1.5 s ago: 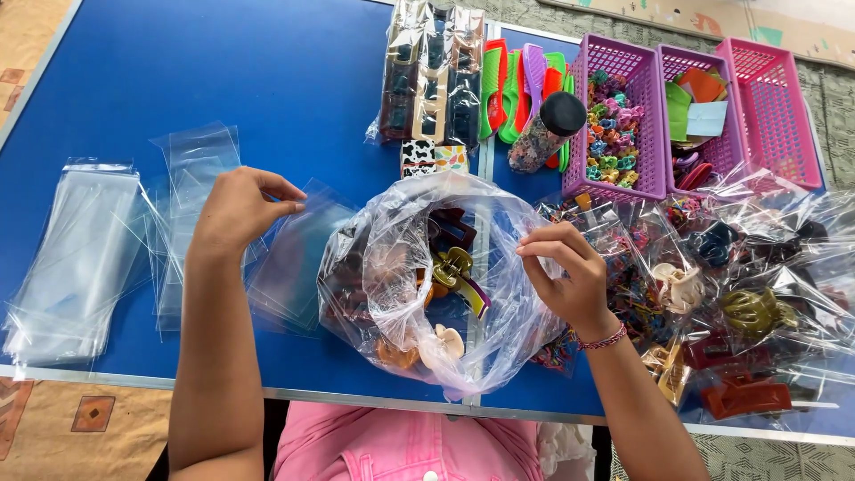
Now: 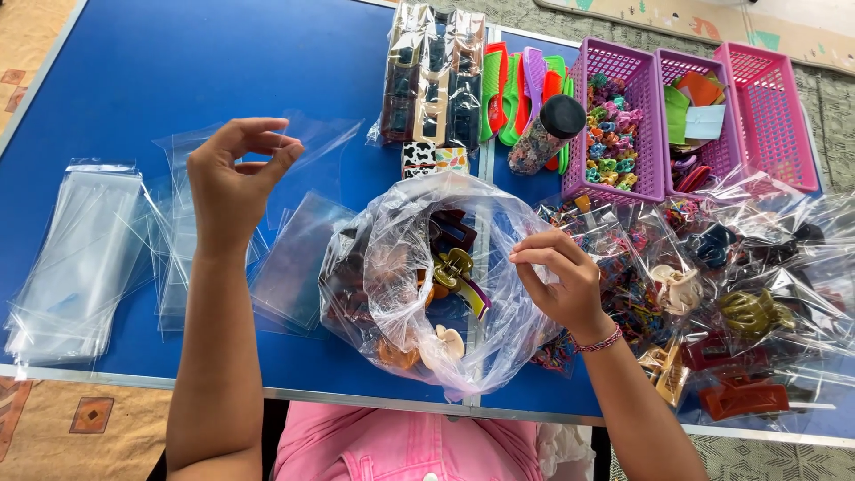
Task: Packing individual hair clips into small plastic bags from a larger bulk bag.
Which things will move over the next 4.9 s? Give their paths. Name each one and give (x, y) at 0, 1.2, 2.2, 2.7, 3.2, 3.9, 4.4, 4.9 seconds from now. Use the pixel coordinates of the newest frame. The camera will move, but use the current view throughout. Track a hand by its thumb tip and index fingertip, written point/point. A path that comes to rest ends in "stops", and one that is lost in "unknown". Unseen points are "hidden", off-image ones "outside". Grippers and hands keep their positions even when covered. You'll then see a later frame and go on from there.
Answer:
small clear plastic bag: (305, 154) (368, 177) (426, 260) (436, 264) (433, 280) (433, 289) (435, 275) (436, 278)
dark maroon rectangular claw clip: (452, 228) (452, 228) (465, 231) (548, 227) (528, 259) (516, 259) (499, 256) (496, 253)
left hand: (298, 143)/(287, 125) (371, 175)/(367, 147) (429, 263)/(439, 222) (443, 265)/(451, 221) (448, 278)/(460, 237) (451, 298)/(468, 252) (456, 277)/(465, 231) (459, 284)/(467, 221)
right hand: (516, 254)/(510, 261) (484, 265)/(484, 239) (483, 261)/(484, 244) (585, 244)/(603, 239) (574, 243)/(583, 233) (562, 237)/(565, 227) (540, 242)/(540, 230) (532, 242)/(524, 245)

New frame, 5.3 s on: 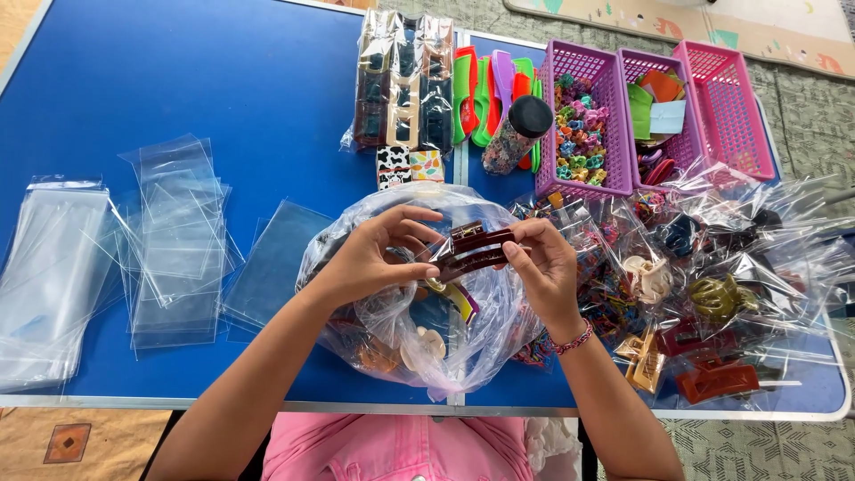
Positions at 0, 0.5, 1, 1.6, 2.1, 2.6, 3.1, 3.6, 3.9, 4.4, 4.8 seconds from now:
small clear plastic bag: (415, 274) (413, 269) (414, 271) (407, 270) (407, 274) (407, 281) (401, 285) (402, 289) (403, 290) (405, 301) (421, 314)
dark maroon rectangular claw clip: (473, 251) (473, 242) (470, 248) (471, 251) (470, 255) (466, 257) (462, 264) (459, 264) (457, 267) (460, 266) (474, 274)
left hand: (436, 275)/(439, 213) (431, 266)/(434, 205) (435, 270)/(439, 210) (429, 263)/(436, 205) (430, 268)/(437, 209) (434, 275)/(444, 235) (424, 242)/(434, 245) (425, 244)/(428, 244) (426, 247)/(428, 245) (432, 254)/(435, 252) (448, 273)/(447, 262)
right hand: (509, 241)/(509, 245) (511, 237)/(511, 233) (502, 244)/(504, 238) (506, 262)/(518, 254) (497, 266)/(514, 252) (498, 266)/(511, 253) (492, 269)/(504, 256) (489, 272)/(499, 260) (489, 276)/(497, 263) (492, 270)/(494, 253) (501, 257)/(492, 247)

